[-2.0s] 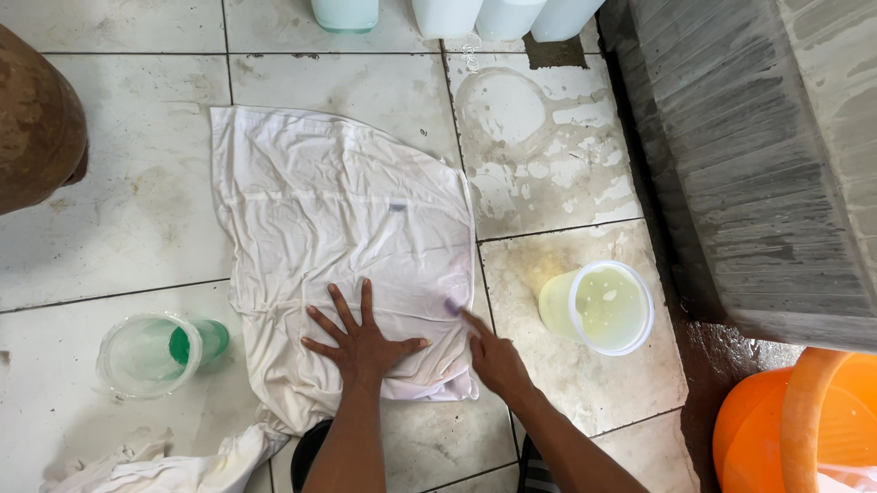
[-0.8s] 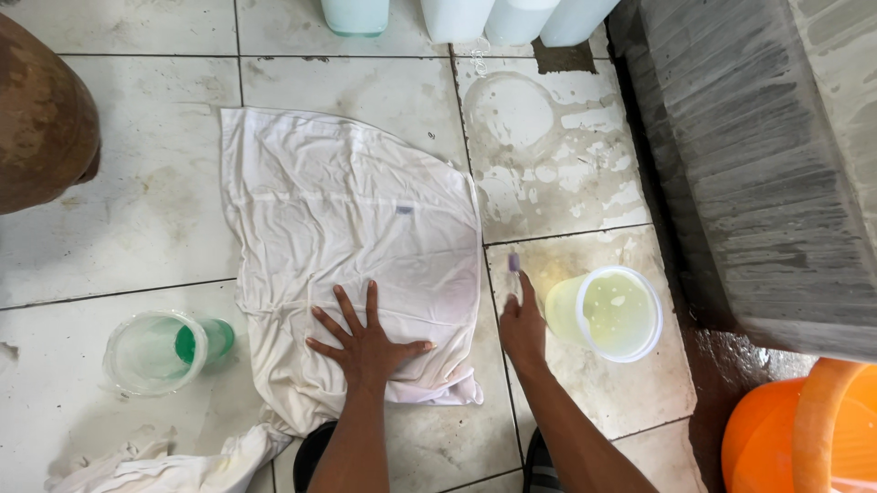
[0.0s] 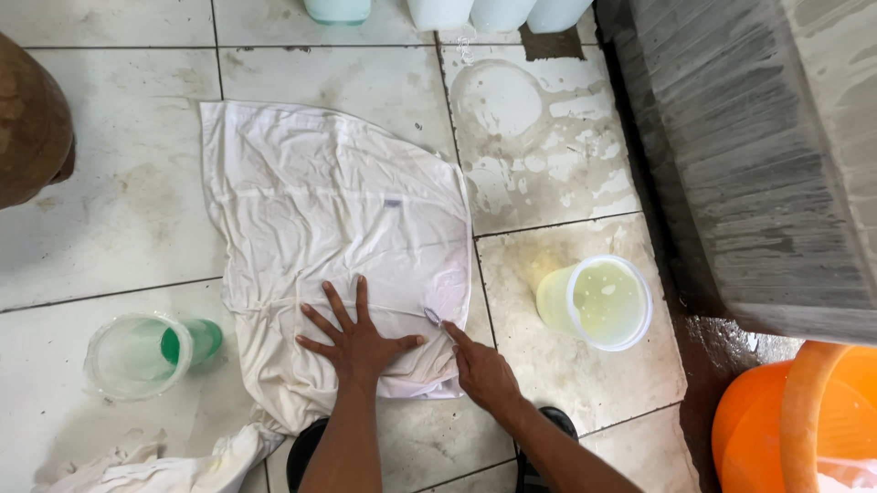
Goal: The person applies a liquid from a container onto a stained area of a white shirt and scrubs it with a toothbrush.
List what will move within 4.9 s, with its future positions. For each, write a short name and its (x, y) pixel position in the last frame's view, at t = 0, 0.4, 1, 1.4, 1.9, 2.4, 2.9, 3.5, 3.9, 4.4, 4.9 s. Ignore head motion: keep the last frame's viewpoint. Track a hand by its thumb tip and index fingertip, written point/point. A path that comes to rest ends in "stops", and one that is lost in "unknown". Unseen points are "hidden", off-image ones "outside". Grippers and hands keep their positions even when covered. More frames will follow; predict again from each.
purple-headed toothbrush: (449, 331) (476, 305) (507, 191) (472, 273) (460, 313) (456, 312) (465, 322) (458, 313) (456, 322) (459, 328) (469, 321)
right hand: (460, 345)/(447, 319) (466, 324)/(464, 316) (490, 233)/(490, 207) (472, 289)/(467, 253) (469, 327)/(465, 291) (463, 345)/(449, 300) (477, 351)/(471, 305) (470, 350)/(451, 302) (465, 355)/(450, 304) (468, 360)/(463, 310) (473, 361)/(459, 307)

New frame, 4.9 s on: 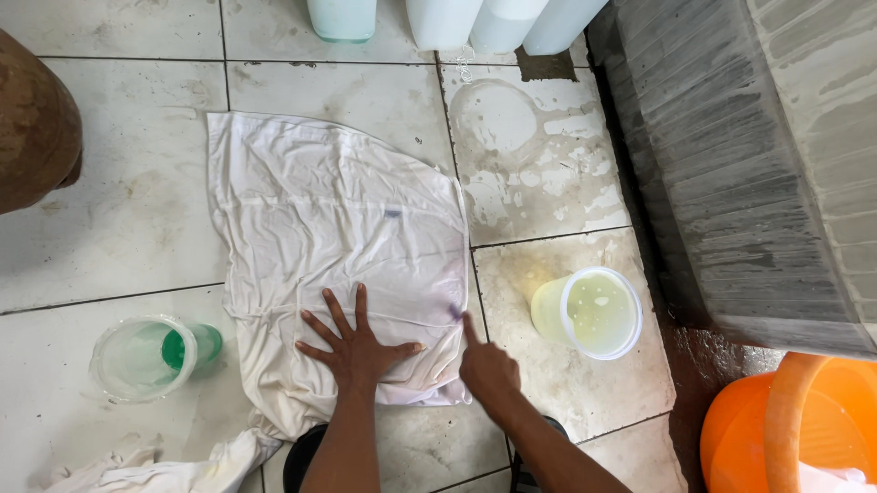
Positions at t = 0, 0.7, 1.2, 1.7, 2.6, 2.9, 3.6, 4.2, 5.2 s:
purple-headed toothbrush: (469, 329) (471, 288) (477, 274) (459, 290) (523, 259) (547, 210) (466, 303) (440, 322) (456, 334)
left hand: (425, 348)/(356, 285) (423, 347)/(359, 285) (423, 347)/(355, 283) (424, 348)/(357, 284) (414, 342)/(361, 282) (386, 256)/(337, 226) (344, 317)/(348, 304) (333, 315)/(336, 308) (340, 353)/(341, 348)
right hand: (473, 368)/(459, 315) (477, 311)/(466, 272) (476, 303)/(472, 262) (473, 311)/(435, 274) (530, 270)/(520, 255) (552, 227)/(548, 213) (478, 318)/(474, 309) (457, 330)/(454, 318) (463, 346)/(469, 346)

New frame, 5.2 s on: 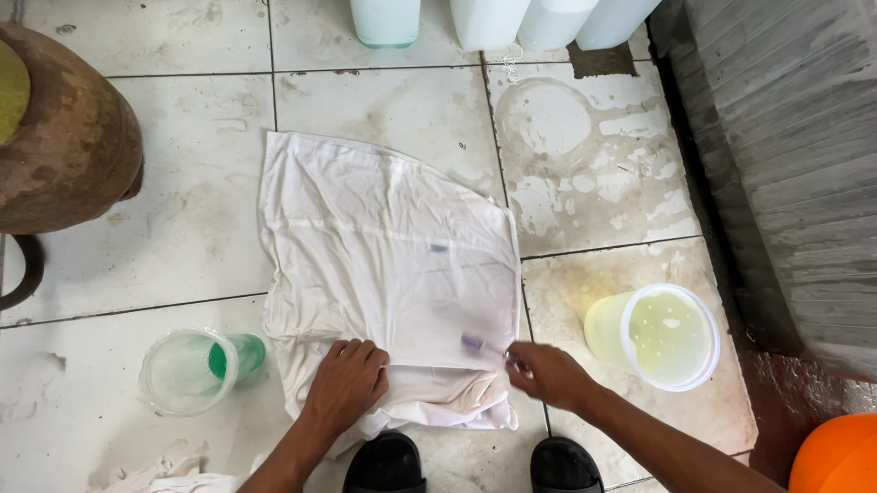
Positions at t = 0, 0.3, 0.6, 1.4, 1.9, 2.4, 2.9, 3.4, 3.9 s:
purple-headed toothbrush: (500, 353) (525, 272) (513, 267) (533, 239) (567, 231) (461, 368) (477, 388) (469, 282) (539, 238)
white shirt with pink stains: (392, 285) (388, 287) (391, 287) (407, 290) (421, 295) stops
left hand: (378, 370)/(380, 365) (394, 376)/(390, 354) (393, 359)/(391, 362) (380, 377)/(381, 356) (393, 386)/(399, 391) (390, 389)/(382, 374) (385, 380)/(378, 383) (401, 346)/(377, 272) (388, 338)/(378, 270)
right hand: (508, 367)/(515, 366) (513, 294)/(528, 291) (515, 289)/(522, 297) (524, 258)/(542, 242) (563, 254)/(575, 252) (477, 381)/(473, 355) (498, 398)/(504, 396) (494, 310)/(470, 281) (556, 244)/(537, 229)

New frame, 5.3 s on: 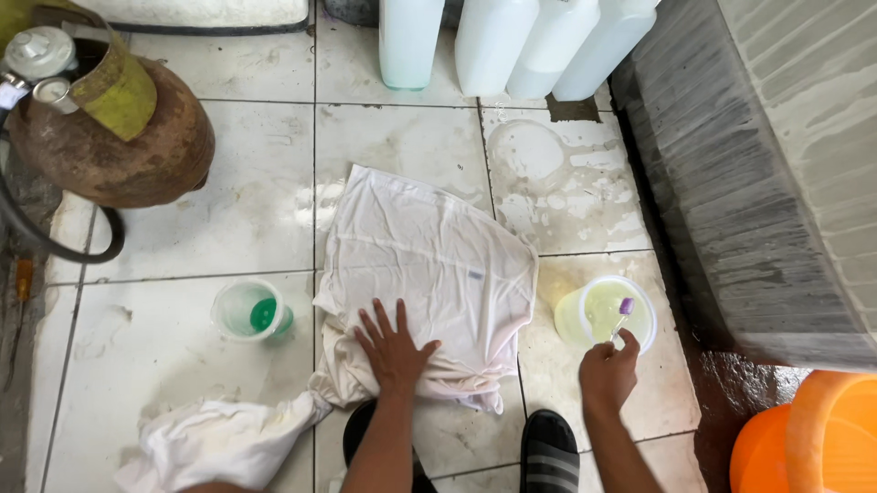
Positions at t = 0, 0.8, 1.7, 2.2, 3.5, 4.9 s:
purple-headed toothbrush: (617, 330) (449, 296) (602, 321) (481, 302) (440, 280) (436, 300)
left hand: (441, 339)/(395, 297) (436, 350)/(381, 286) stops
right hand: (604, 354)/(612, 337) (463, 307)/(457, 290) (602, 345)/(605, 325) (489, 326)/(486, 306) (442, 302)/(436, 281) (445, 327)/(439, 296)

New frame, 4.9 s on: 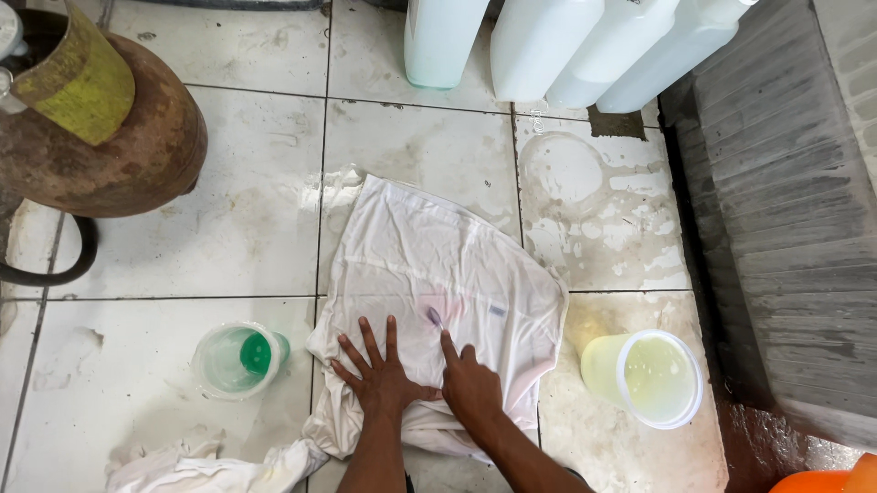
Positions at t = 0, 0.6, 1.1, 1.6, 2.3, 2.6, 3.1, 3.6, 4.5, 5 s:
purple-headed toothbrush: (445, 336) (445, 312) (455, 353) (573, 335) (650, 383) (493, 338) (458, 312) (467, 316) (450, 318) (448, 311)
right hand: (453, 368)/(448, 330) (452, 345)/(446, 311) (472, 371)/(463, 339) (544, 367)/(555, 328) (638, 403)/(645, 382) (505, 367)/(501, 337) (463, 339)/(450, 316) (468, 341)/(456, 319) (458, 343)/(445, 316) (458, 341)/(448, 306)

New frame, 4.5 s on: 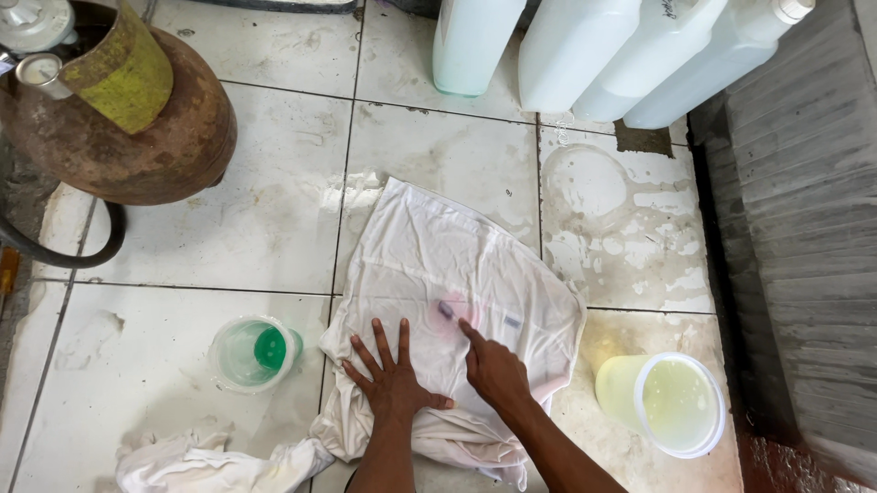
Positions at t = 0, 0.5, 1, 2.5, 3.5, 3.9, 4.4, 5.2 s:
purple-headed toothbrush: (463, 326) (461, 319) (453, 333) (471, 337) (650, 414) (656, 408) (486, 363) (475, 345)
right hand: (470, 352)/(458, 324) (470, 351)/(462, 314) (468, 355)/(461, 320) (482, 361)/(480, 324) (640, 432)/(644, 419) (637, 432)/(644, 425) (497, 383)/(494, 368) (489, 357)/(483, 335)

